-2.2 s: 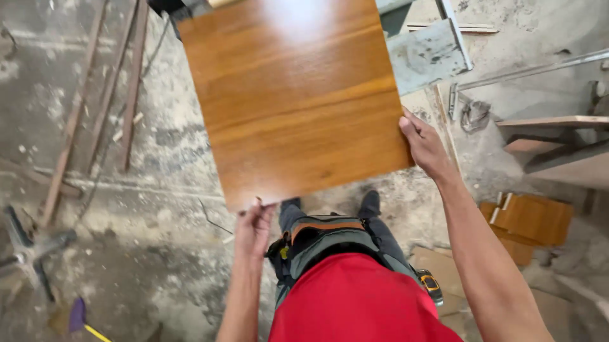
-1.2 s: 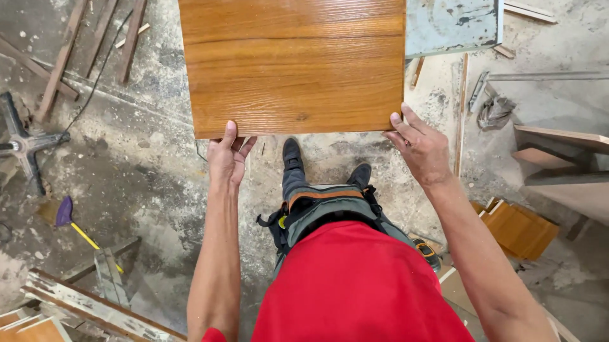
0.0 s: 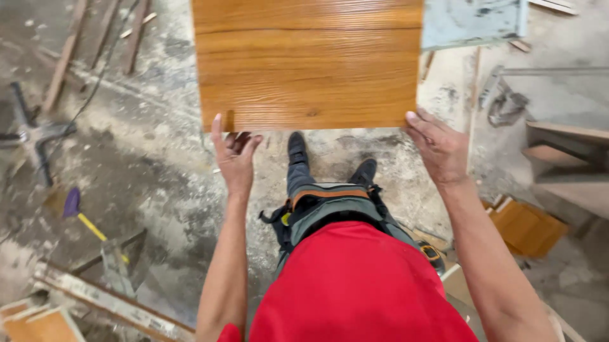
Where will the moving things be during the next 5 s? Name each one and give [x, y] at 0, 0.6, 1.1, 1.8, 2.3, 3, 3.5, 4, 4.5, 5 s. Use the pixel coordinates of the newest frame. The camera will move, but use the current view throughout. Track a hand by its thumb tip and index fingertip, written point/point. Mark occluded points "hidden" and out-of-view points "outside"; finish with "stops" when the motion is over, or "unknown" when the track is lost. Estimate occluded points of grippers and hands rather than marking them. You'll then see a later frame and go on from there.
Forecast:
large glossy wood-grain panel: [307, 46] [314, 25] [320, 19] [323, 19] [325, 15] [319, 39] [332, 49] [329, 50] [325, 45] [323, 37]
left hand: [257, 140]/[214, 117] [252, 148]/[235, 126] [261, 147]/[243, 126] [261, 149]/[243, 130] [259, 146]/[244, 126] [251, 136]/[238, 115] [260, 128]/[244, 107] [256, 126]/[245, 106] [255, 126]/[246, 108] [261, 123]/[250, 106]
right hand: [411, 127]/[416, 111] [421, 133]/[421, 120] [431, 133]/[429, 114] [433, 142]/[430, 112] [429, 133]/[428, 113] [419, 129]/[419, 119] [420, 130]/[425, 123] [419, 129]/[425, 121] [421, 118]/[425, 117] [422, 112]/[424, 104]

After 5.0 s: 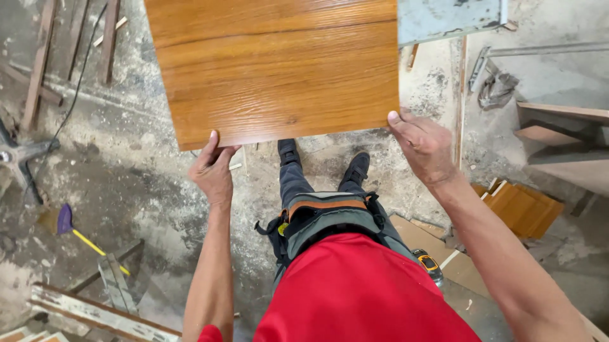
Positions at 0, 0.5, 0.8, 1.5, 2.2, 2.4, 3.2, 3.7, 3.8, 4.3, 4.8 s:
large glossy wood-grain panel: [278, 55] [273, 49] [276, 52] [273, 59] [282, 58] [282, 58] [250, 25] [269, 17] [268, 14] [261, 18] [259, 9]
short yellow pencil: hidden hidden hidden hidden hidden hidden [434, 131] [431, 81] [428, 64] outside outside
left hand: [231, 147]/[217, 131] [232, 148]/[218, 133] [229, 146]/[215, 131] [229, 145]/[215, 132] [228, 147]/[217, 133] [227, 148]/[218, 132] [274, 148]/[277, 128] [282, 151]/[285, 130] [283, 150]/[285, 128] [278, 151]/[280, 125] [301, 144]/[277, 109]
right hand: [391, 123]/[391, 115] [392, 122]/[392, 110] [391, 127]/[390, 115] [391, 122]/[389, 112] [391, 120]/[391, 117] [392, 121]/[393, 118] [439, 132]/[430, 127] [440, 74]/[424, 82] [435, 62]/[422, 64] outside outside

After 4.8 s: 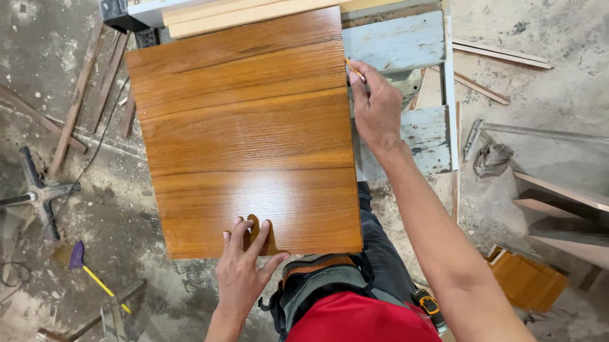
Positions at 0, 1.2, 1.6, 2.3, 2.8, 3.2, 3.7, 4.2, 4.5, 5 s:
large glossy wood-grain panel: [249, 138] [237, 168] [241, 166] [273, 168] [263, 160] [276, 159] [300, 150] [289, 150] [290, 150] [276, 154]
short yellow pencil: [355, 70] [383, 248] hidden hidden hidden hidden hidden hidden hidden hidden
left hand: [288, 255]/[266, 223] [277, 245]/[257, 212] [269, 240]/[259, 213] [200, 246]/[192, 219] [196, 246]/[166, 218] [210, 239]/[176, 212] [238, 214]/[237, 209] [235, 211]/[237, 206] [233, 211]/[233, 208] [224, 217]/[220, 210]
right hand: [352, 74]/[353, 61] [378, 243]/[378, 239] [350, 238]/[348, 217] [365, 236]/[364, 222] [363, 240]/[359, 224] [365, 233]/[362, 217] [375, 227]/[376, 214] [362, 226]/[361, 211] [360, 225]/[360, 211] [358, 226]/[355, 211]

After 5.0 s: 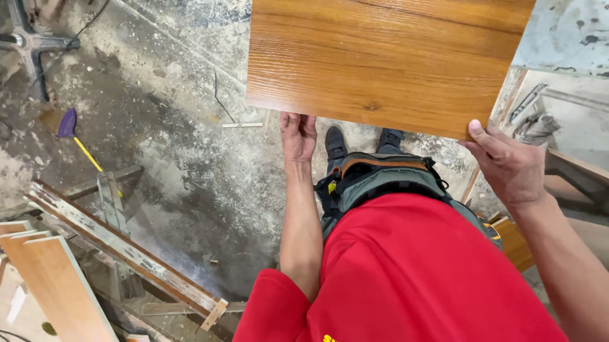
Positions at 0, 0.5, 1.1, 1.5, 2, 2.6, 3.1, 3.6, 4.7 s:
large glossy wood-grain panel: [381, 52] [380, 47] [394, 48] [390, 48] [393, 43] [353, 11] outside outside [404, 10]
short yellow pencil: hidden hidden hidden hidden hidden hidden [529, 118] [506, 117] [527, 124]
left hand: [294, 113]/[291, 105] [277, 115]/[280, 95] [285, 93]/[293, 92] [284, 93]/[291, 91] [282, 89]/[289, 88] [288, 113]/[274, 103] [354, 92]/[312, 70] [483, 48]/outside [498, 105]/outside
right hand: [463, 144]/[472, 125] [462, 143]/[470, 126] [470, 139]/[478, 121] [465, 137]/[473, 119] [462, 134]/[470, 117] [479, 150]/[487, 122] [551, 104]/[535, 107] [509, 110]/[505, 113] [533, 110]/[524, 116]

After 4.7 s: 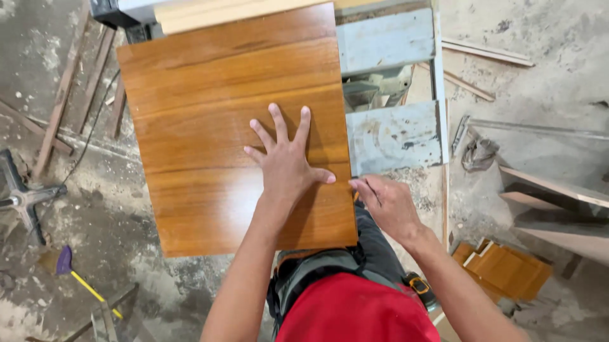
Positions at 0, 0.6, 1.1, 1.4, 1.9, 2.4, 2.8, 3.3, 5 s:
large glossy wood-grain panel: [240, 131] [246, 140] [236, 130] [215, 144] [219, 141] [299, 170] [324, 199] [364, 207] outside
smaller glossy wood-grain panel: hidden hidden hidden hidden hidden hidden hidden [304, 134] [89, 144]
short yellow pencil: [358, 193] [340, 21] [329, 31] [345, 112] [370, 232] [438, 281] hidden hidden hidden
left hand: [334, 182]/[305, 107] [338, 186]/[306, 113] [332, 178]/[297, 107] [317, 162]/[275, 94] [321, 154]/[282, 85] [243, 238]/[200, 221] [244, 269]/[247, 264] [243, 275]/[252, 265] [116, 221]/[132, 215]
right hand: [355, 183]/[356, 186] [338, 12]/[343, 21] [332, 33]/[334, 29] [319, 63]/[322, 66] [377, 231]/[376, 222] [434, 274]/[430, 265] [408, 273]/[431, 263] [455, 273]/[461, 271] [428, 2]/[425, 10]

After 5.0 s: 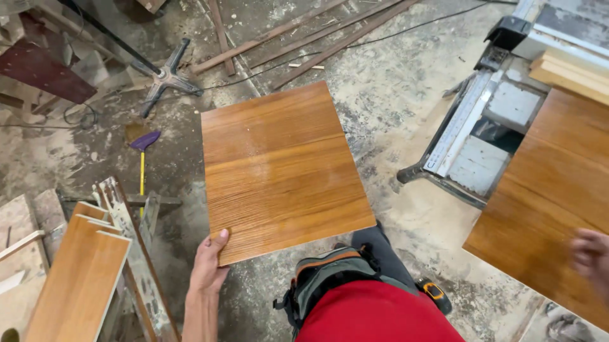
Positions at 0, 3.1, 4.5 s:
smaller glossy wood-grain panel: [283, 173] hidden [543, 179]
clear plastic set square: hidden [509, 175] outside
right hand: [594, 238]/[581, 235] [458, 193]/[479, 198] [396, 197]/[400, 195]

